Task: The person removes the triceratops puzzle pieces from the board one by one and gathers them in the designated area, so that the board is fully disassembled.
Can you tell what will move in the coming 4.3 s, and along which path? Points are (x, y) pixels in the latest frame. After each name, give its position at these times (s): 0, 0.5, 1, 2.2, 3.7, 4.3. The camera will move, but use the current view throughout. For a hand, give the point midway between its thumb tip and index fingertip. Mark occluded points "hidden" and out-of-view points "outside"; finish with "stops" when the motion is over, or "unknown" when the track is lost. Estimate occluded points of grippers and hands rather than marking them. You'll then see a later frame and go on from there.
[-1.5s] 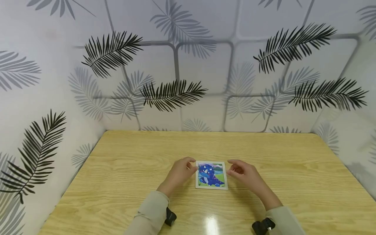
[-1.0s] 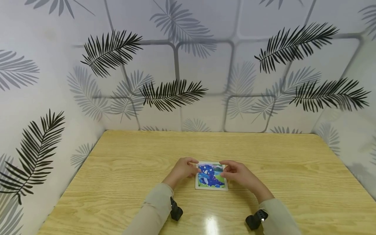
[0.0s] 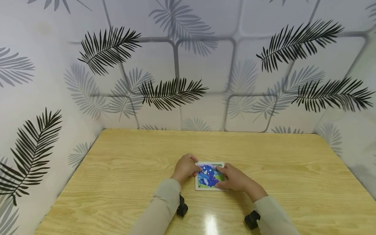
blue and lilac corner puzzle piece: (202, 168) (202, 168) (202, 167) (202, 168) (176, 165) (172, 166)
left hand: (200, 162) (200, 162) (201, 163) (201, 162) (177, 159) (173, 159)

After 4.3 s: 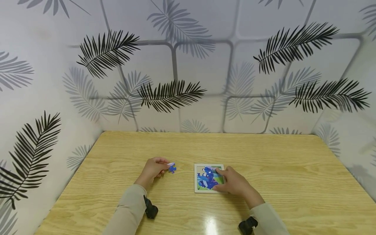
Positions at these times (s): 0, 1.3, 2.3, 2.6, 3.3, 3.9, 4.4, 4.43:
left hand: (172, 161) (174, 160) (202, 164) stops

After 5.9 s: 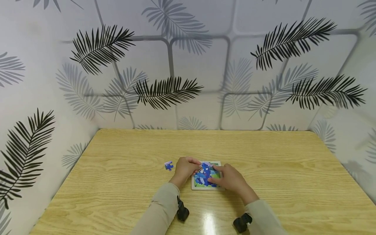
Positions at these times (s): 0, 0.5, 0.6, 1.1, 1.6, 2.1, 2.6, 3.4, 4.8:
blue and purple edge puzzle piece: (206, 166) (206, 167) (206, 167) (206, 166) (205, 166) (205, 163) (204, 161) (181, 159) (182, 163)
left hand: (201, 162) (201, 162) (202, 162) (201, 161) (201, 161) (200, 159) (199, 157) (178, 156) (183, 157)
right hand: (209, 168) (210, 168) (210, 168) (211, 168) (218, 165) (213, 168) stops

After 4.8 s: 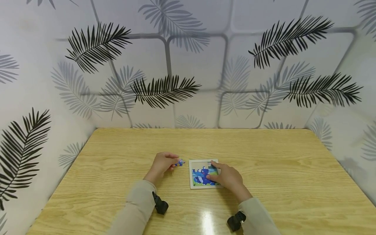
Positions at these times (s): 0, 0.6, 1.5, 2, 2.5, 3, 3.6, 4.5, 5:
teal mountain corner puzzle piece: (212, 165) (212, 165) (212, 165) (213, 165) (213, 165) (213, 163) (205, 161) (174, 177) (164, 176)
left hand: (181, 155) (206, 158) (210, 165) (210, 165) (210, 162) (209, 160) (201, 159) (174, 173) (164, 172)

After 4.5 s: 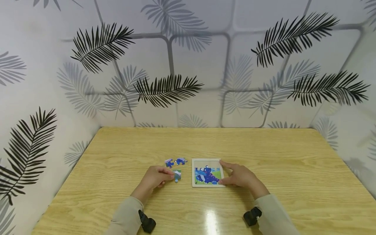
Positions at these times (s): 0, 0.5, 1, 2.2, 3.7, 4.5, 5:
teal mountain corner puzzle piece: (177, 176) (166, 175) stops
left hand: (176, 172) (166, 171) (164, 170) (194, 167) (197, 167) (198, 166) (196, 164)

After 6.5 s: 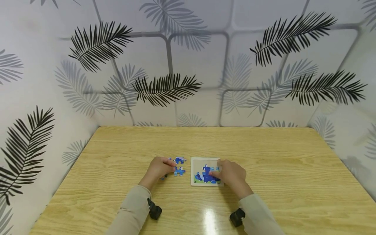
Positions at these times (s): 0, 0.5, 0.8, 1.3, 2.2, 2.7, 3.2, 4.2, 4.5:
left hand: (178, 164) (177, 163) (182, 163) (196, 163) stops
right hand: (213, 164) (212, 163) (213, 164) (213, 164) (214, 164) (205, 164) (205, 165) (208, 162) (209, 161)

